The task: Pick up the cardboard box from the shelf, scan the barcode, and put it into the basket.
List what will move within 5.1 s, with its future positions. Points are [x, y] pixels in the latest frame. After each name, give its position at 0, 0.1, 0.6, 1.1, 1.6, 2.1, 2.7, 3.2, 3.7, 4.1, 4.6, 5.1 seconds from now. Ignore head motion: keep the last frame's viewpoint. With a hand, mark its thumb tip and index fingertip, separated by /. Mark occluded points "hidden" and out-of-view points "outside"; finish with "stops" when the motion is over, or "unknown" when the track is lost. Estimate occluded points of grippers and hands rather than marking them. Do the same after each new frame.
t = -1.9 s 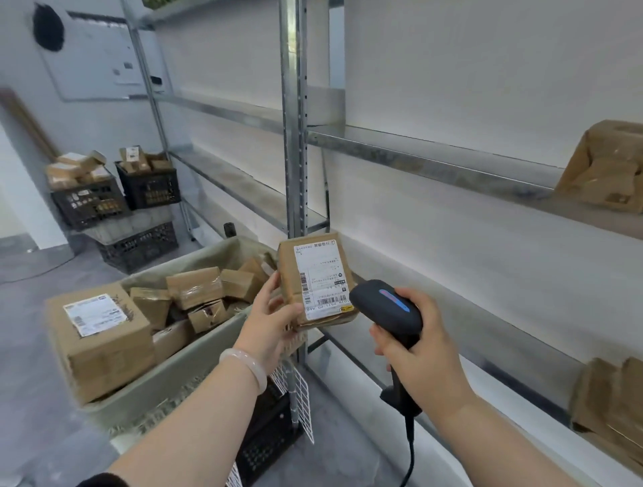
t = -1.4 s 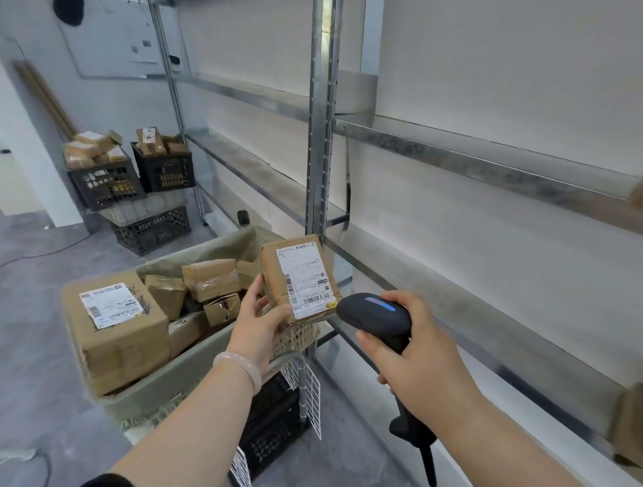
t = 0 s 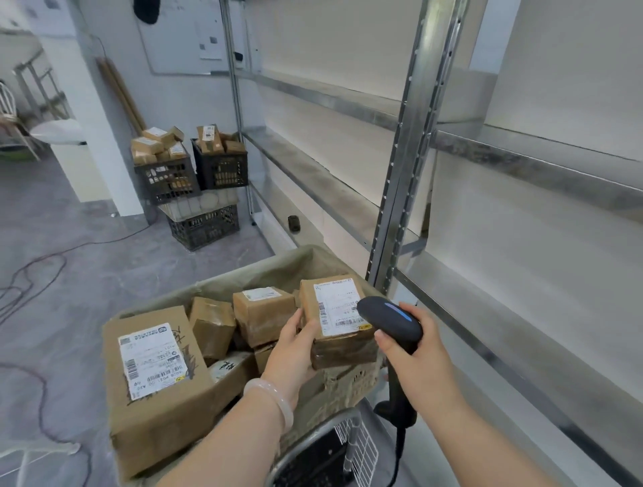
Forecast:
black barcode scanner: [392, 325] [384, 301] [354, 246] [393, 265] [598, 419] outside hidden outside outside outside outside outside
small cardboard box with yellow-cornered label: [337, 318] [333, 307] [307, 291] [293, 283] stops
left hand: [319, 318]/[307, 304] [322, 301]/[307, 289] [317, 266]/[290, 253] [364, 277]/[344, 250] [534, 401]/[526, 337] outside outside outside outside outside outside outside
right hand: [374, 334]/[395, 305] [368, 310]/[387, 283] [346, 252]/[356, 234] [381, 275]/[396, 252] [562, 425]/[614, 403] outside unknown

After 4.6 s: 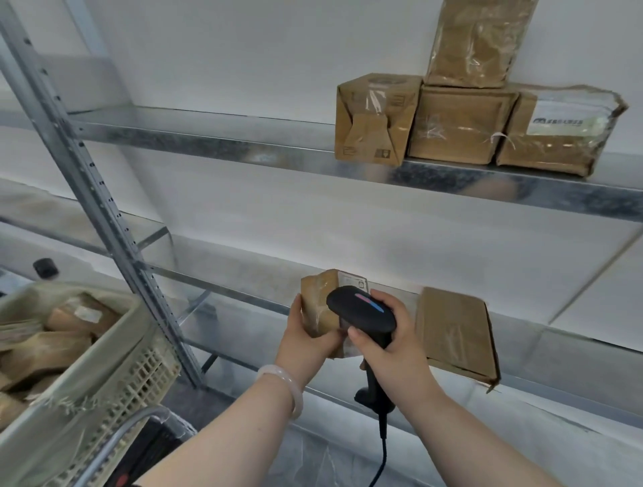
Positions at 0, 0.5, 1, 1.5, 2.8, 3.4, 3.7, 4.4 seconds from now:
black barcode scanner: [364, 315] [353, 300] [336, 297] [307, 319] [246, 313] [81, 335] [64, 324] [91, 270]
small cardboard box with white label: [330, 306] [312, 313] [284, 309] [238, 298] [169, 326] [81, 362] [66, 355] [74, 317]
left hand: [348, 332]/[306, 291] [309, 335]/[291, 302] [276, 329]/[250, 299] [233, 317]/[198, 288] [164, 342]/[118, 325] [27, 383]/[12, 374] [14, 356]/[6, 363] [51, 298]/[12, 299]
right hand: [352, 331]/[369, 297] [342, 312]/[359, 280] [325, 316]/[339, 278] [301, 341]/[305, 301] [242, 335]/[240, 298] [70, 359]/[76, 318] [51, 343]/[61, 309] [84, 283]/[90, 258]

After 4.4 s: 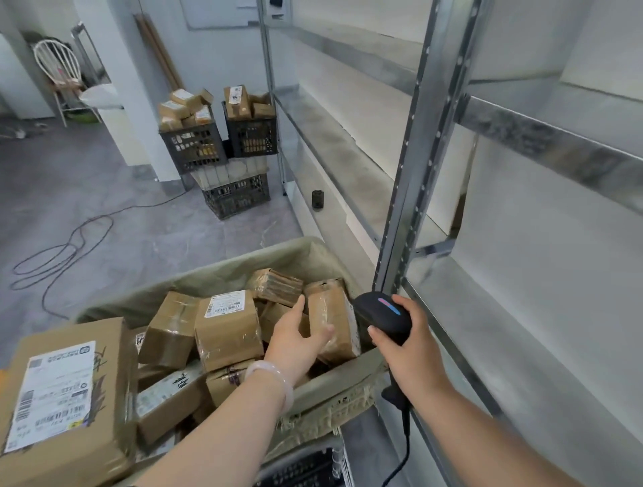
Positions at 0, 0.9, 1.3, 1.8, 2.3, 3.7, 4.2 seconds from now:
left hand: [333, 323]/[303, 290] outside unknown

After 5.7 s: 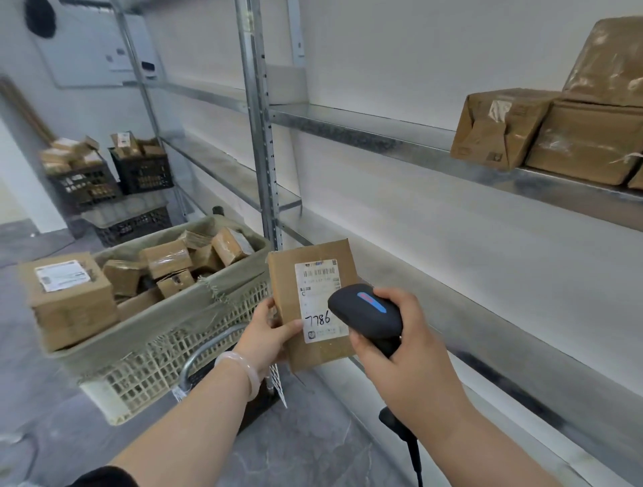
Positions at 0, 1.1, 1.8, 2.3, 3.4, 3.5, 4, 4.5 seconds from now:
black barcode scanner: [368, 315] [216, 254] [226, 218] [231, 210] [410, 171] [471, 157] outside outside
flat cardboard box marked 7786: [315, 303] [199, 268] [194, 228] [192, 223] [187, 231] stops
left hand: [301, 321]/[280, 298] [186, 280]/[180, 273] [183, 225]/[170, 230] [191, 215]/[172, 212] [401, 183]/[409, 137] [454, 175]/[465, 121] outside outside
right hand: [355, 335]/[370, 301] [208, 265]/[219, 241] [221, 224]/[227, 210] [226, 217]/[232, 202] [394, 190]/[417, 152] [448, 180]/[484, 133] outside outside

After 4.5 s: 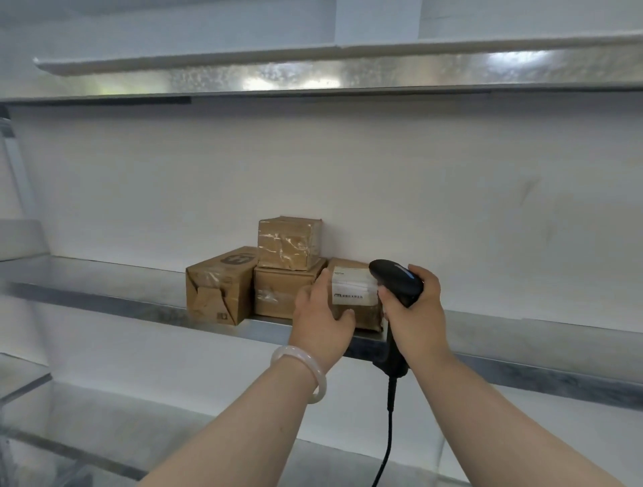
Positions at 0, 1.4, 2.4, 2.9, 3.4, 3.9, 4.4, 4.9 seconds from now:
black barcode scanner: [397, 282] [183, 367] outside outside outside outside outside outside
worn taped cardboard box with white sticker: [355, 294] [122, 351] outside outside outside outside outside outside
left hand: [348, 310]/[329, 265] [82, 392]/[78, 342] outside outside outside outside outside outside
right hand: [383, 288]/[407, 265] [151, 391]/[199, 332] outside outside outside outside outside outside

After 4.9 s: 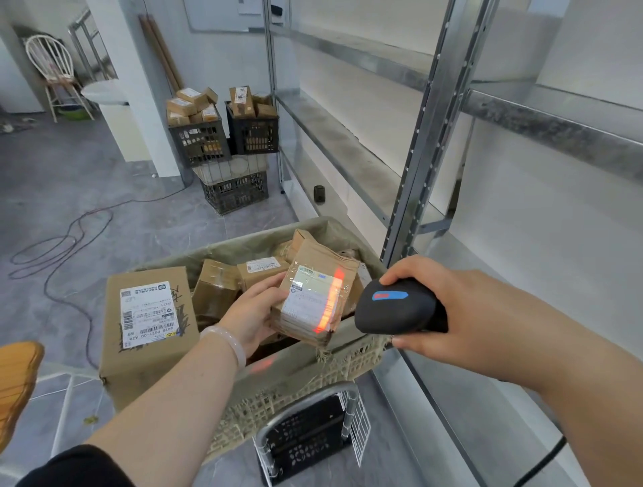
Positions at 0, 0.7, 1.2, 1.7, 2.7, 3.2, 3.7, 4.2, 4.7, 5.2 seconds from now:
black barcode scanner: [397, 306] [319, 257] [287, 251] [285, 251] [538, 304] hidden hidden hidden hidden hidden
worn taped cardboard box with white sticker: [315, 292] [270, 265] [228, 255] [216, 250] [222, 258] hidden hidden hidden hidden hidden
left hand: [288, 295]/[297, 274] [248, 269]/[260, 263] [227, 251]/[199, 248] [236, 256]/[221, 241] [471, 294]/[471, 240] outside unknown
right hand: [391, 345]/[382, 285] [308, 275]/[318, 238] [273, 262]/[289, 233] [273, 263]/[289, 233] [501, 308]/[564, 285] unknown

